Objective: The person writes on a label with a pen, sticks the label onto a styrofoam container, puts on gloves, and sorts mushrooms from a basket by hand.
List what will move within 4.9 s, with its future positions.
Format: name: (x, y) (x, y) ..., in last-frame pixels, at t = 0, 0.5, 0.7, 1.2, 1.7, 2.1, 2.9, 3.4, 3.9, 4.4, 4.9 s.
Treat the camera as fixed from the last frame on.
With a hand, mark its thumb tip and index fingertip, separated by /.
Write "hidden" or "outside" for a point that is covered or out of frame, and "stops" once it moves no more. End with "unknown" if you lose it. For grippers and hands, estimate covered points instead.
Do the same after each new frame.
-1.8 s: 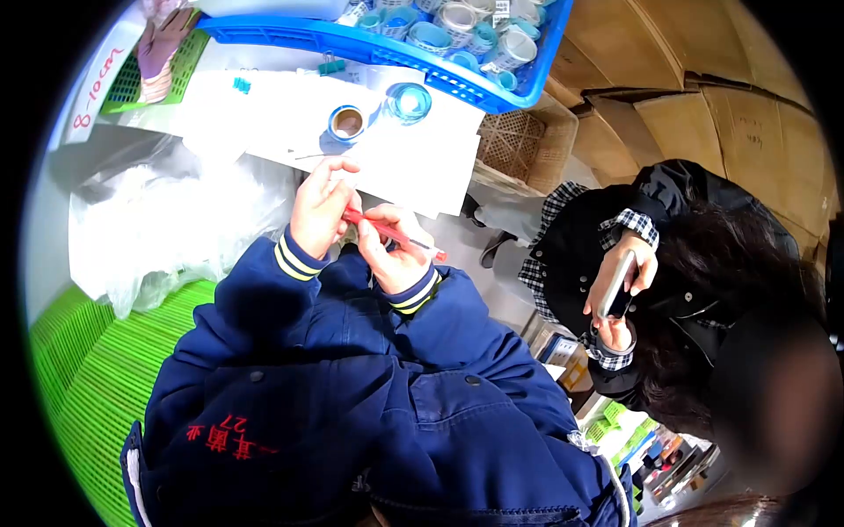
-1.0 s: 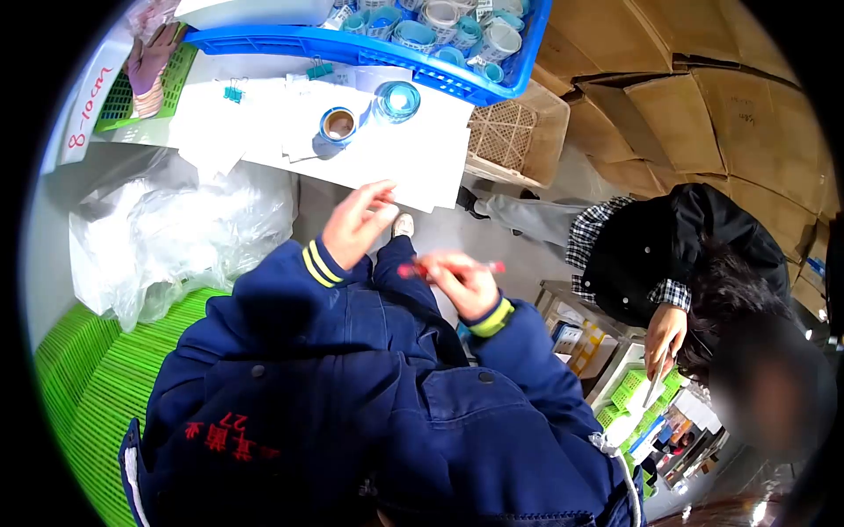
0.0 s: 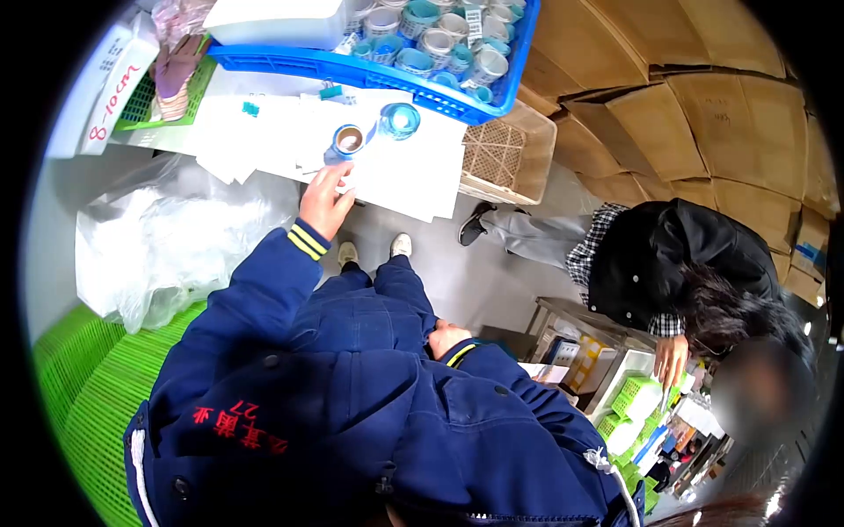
blue tape roll: (348, 141) (364, 144) (370, 159) (361, 188) (363, 202) (446, 239) (549, 378) (555, 405) (549, 395) (546, 380) (403, 291)
blue tape label: hidden hidden hidden hidden hidden hidden hidden hidden hidden (548, 406) (510, 361)
left hand: (352, 191)/(352, 167) (357, 155)/(358, 147) (349, 173)/(353, 173) (358, 202)/(358, 196) (364, 213)/(362, 205) (447, 253)/(442, 247) (542, 399)/(543, 396) (542, 425)/(550, 428) (535, 420)/(544, 422) (530, 400)/(544, 402) (410, 306)/(393, 303)
right hand: (435, 343)/(435, 342) (417, 235)/(408, 227) (398, 205)/(403, 183) (366, 213)/(382, 175) (374, 224)/(389, 177) (455, 259)/(486, 231) (530, 396)/(520, 389) (540, 419)/(535, 422) (538, 410)/(533, 416) (549, 411)/(543, 415) (510, 372)/(511, 379)

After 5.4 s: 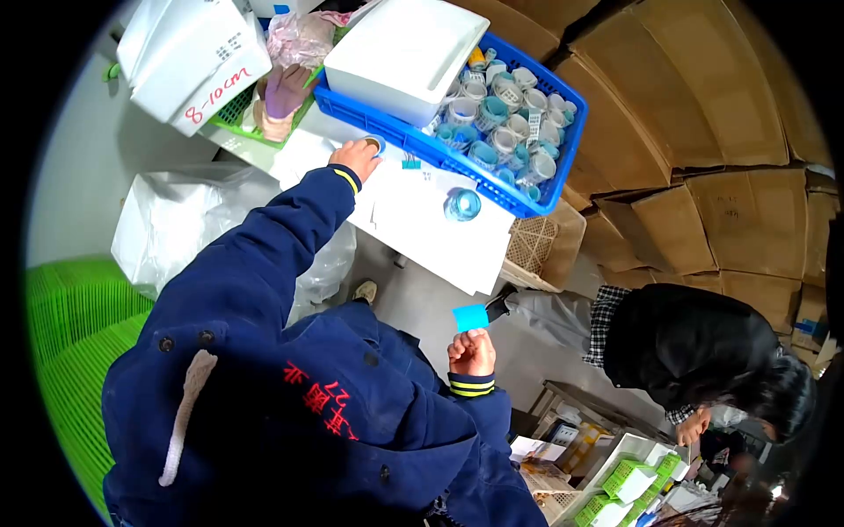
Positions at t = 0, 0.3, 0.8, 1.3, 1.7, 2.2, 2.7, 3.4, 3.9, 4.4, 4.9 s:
blue tape label: (471, 316) (464, 296) (506, 281) (566, 377) (565, 447) (553, 461) (529, 467) (531, 463) (523, 467) (515, 512) (526, 519)
white styrofoam box: (402, 55) (402, 55) (456, 68) (558, 368) (558, 442) (560, 446) (537, 443) (526, 448) (520, 453) (524, 490) (563, 514)
left hand: (379, 160)/(371, 153) (378, 150)/(375, 133) (452, 86)/(448, 66) (562, 400)/(560, 376) (568, 460)/(573, 446) (561, 471)/(572, 458) (541, 469)/(545, 460) (545, 462)/(554, 453) (540, 470)/(548, 461) (526, 519)/(533, 512) (543, 524)/(550, 526)
right hand: (470, 331)/(474, 339) (463, 305)/(465, 316) (505, 298)/(503, 300) (572, 413)/(571, 411) (568, 472)/(564, 474) (557, 482)/(549, 484) (532, 483)/(524, 487) (533, 483)/(523, 486) (534, 488)/(518, 491) outside outside

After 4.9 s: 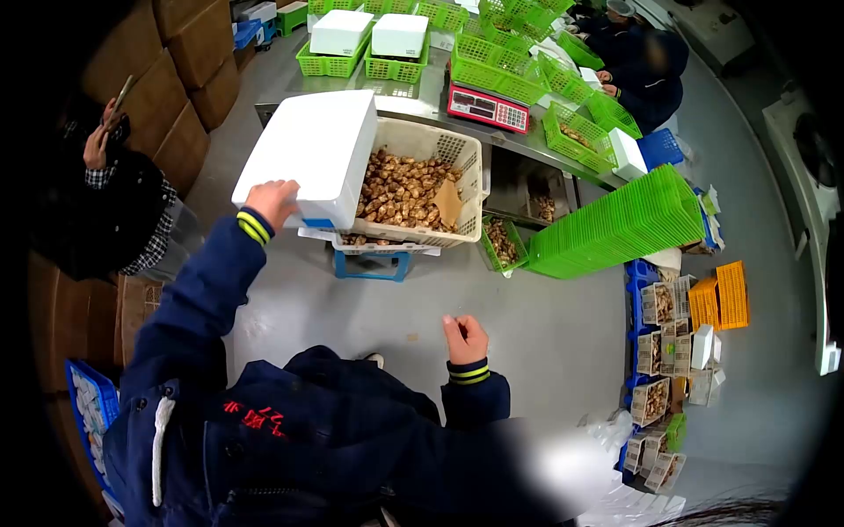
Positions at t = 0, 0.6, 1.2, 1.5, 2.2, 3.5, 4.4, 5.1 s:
red pen: hidden hidden hidden hidden hidden (177, 407) (126, 446) (129, 442)
red pen cap: hidden hidden hidden hidden hidden (194, 429) (141, 457) (144, 449)
blue tape label: (318, 223) (379, 129) stops
white styrofoam box: (310, 155) (367, 90) stops
left hand: (293, 205)/(293, 191) (361, 114)/(372, 93) (548, 219)/(554, 212) (532, 220)/(532, 212) (462, 201)/(460, 196) (197, 433)/(203, 434) (143, 459)/(142, 460) (148, 454)/(145, 453)
right hand: (446, 318)/(452, 332) (496, 320)/(490, 328) (543, 317)/(543, 318) (565, 288)/(563, 289) (563, 299)/(558, 298) (170, 410)/(185, 416) (129, 448)/(127, 453) (133, 450)/(132, 448)

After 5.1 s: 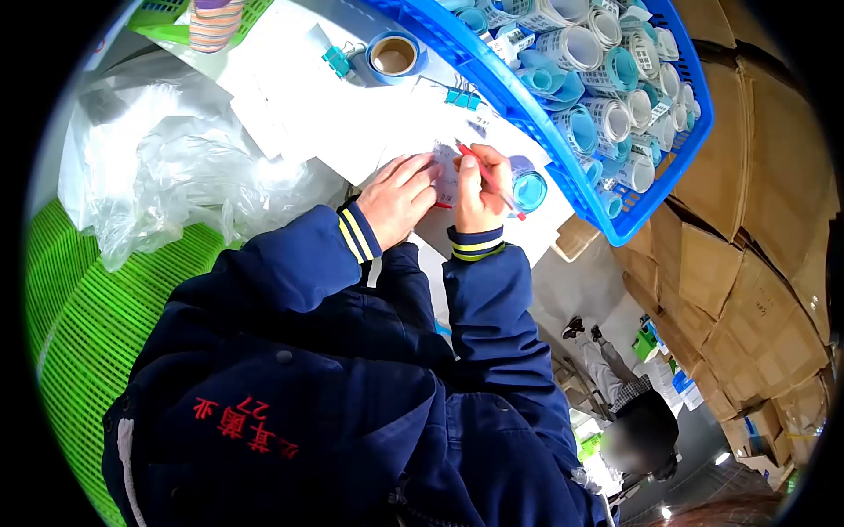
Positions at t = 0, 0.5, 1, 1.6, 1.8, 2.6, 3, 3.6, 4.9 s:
red pen: (491, 179) (498, 185) (491, 175) (542, 237) (559, 302) (441, 490) hidden hidden hidden
red pen cap: (443, 206) (441, 206) (441, 206) (444, 197) (483, 248) (444, 483) hidden hidden hidden
left hand: (426, 204)/(433, 189) (424, 204)/(431, 191) (424, 205)/(432, 190) (446, 210)/(452, 198) (487, 263)/(490, 254) (443, 479)/(452, 477) (430, 484)/(433, 481) (395, 491)/(393, 490) (372, 441)/(363, 433)
right hand: (469, 159)/(473, 149) (472, 163)/(477, 158) (465, 155)/(468, 152) (516, 216)/(521, 216) (538, 283)/(541, 280) (443, 487)/(444, 483) (372, 439)/(368, 434) (357, 467)/(351, 461) (409, 468)/(410, 461)

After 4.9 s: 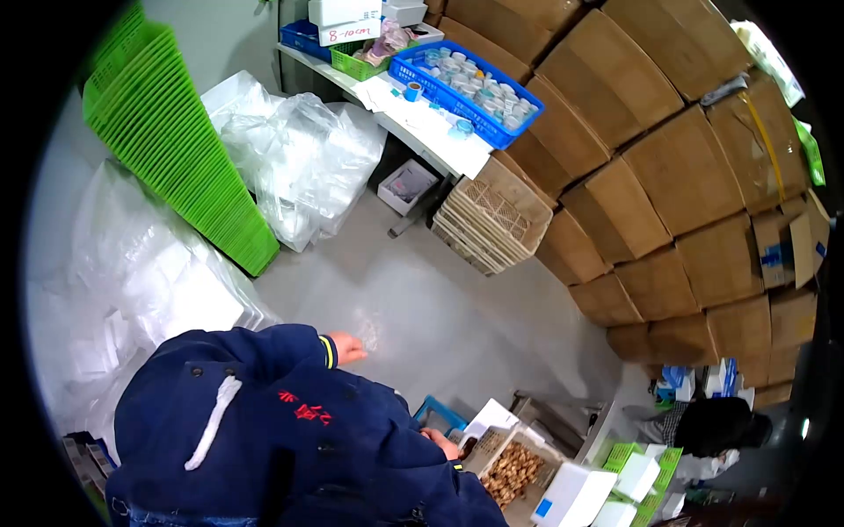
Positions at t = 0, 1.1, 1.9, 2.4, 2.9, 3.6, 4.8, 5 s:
purple work glove: (377, 49) (377, 49) (354, 55) (332, 61) (328, 66) hidden hidden hidden
purple work glove: hidden hidden (362, 40) (362, 40) (362, 40) (402, 53) (470, 468) (431, 525)
left hand: (367, 355)/(355, 355) (367, 114)/(370, 118) (350, 55)/(361, 56) (337, 56)/(348, 59) (338, 52)/(337, 53) (394, 44)/(401, 51) (438, 464)/(436, 468) (396, 491)/(391, 496)
right hand: (423, 433)/(422, 429) (376, 69)/(379, 58) (360, 60)/(357, 51) (337, 69)/(334, 64) (356, 53)/(358, 53) (428, 62)/(428, 60) (448, 452)/(461, 451) outside

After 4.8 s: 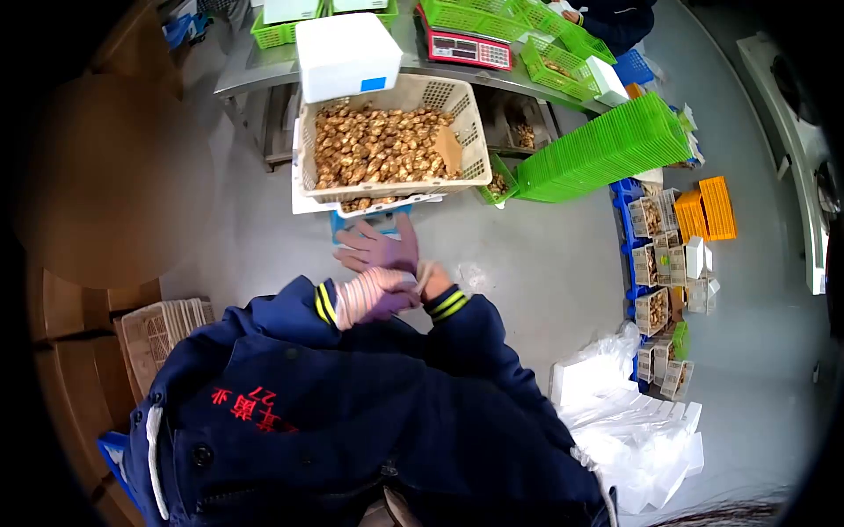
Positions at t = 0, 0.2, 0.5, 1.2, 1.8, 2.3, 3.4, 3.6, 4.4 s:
purple work glove: (386, 250) (476, 230) (529, 202) hidden hidden hidden hidden hidden hidden
left hand: (407, 292)/(412, 287) (461, 289)/(469, 286) (527, 261)/(537, 255) (496, 154)/(495, 152) (463, 169)/(456, 154) (437, 144)/(439, 144) (438, 134)/(434, 131) (435, 136)/(432, 136) (444, 128)/(446, 123)
right hand: (385, 278)/(373, 261) (484, 208)/(469, 192) (530, 180)/(506, 174) (456, 142)/(436, 129) (438, 128)/(432, 128) (439, 136)/(427, 137) (412, 109)/(409, 112) (406, 110)/(407, 114) (409, 124)/(404, 124)

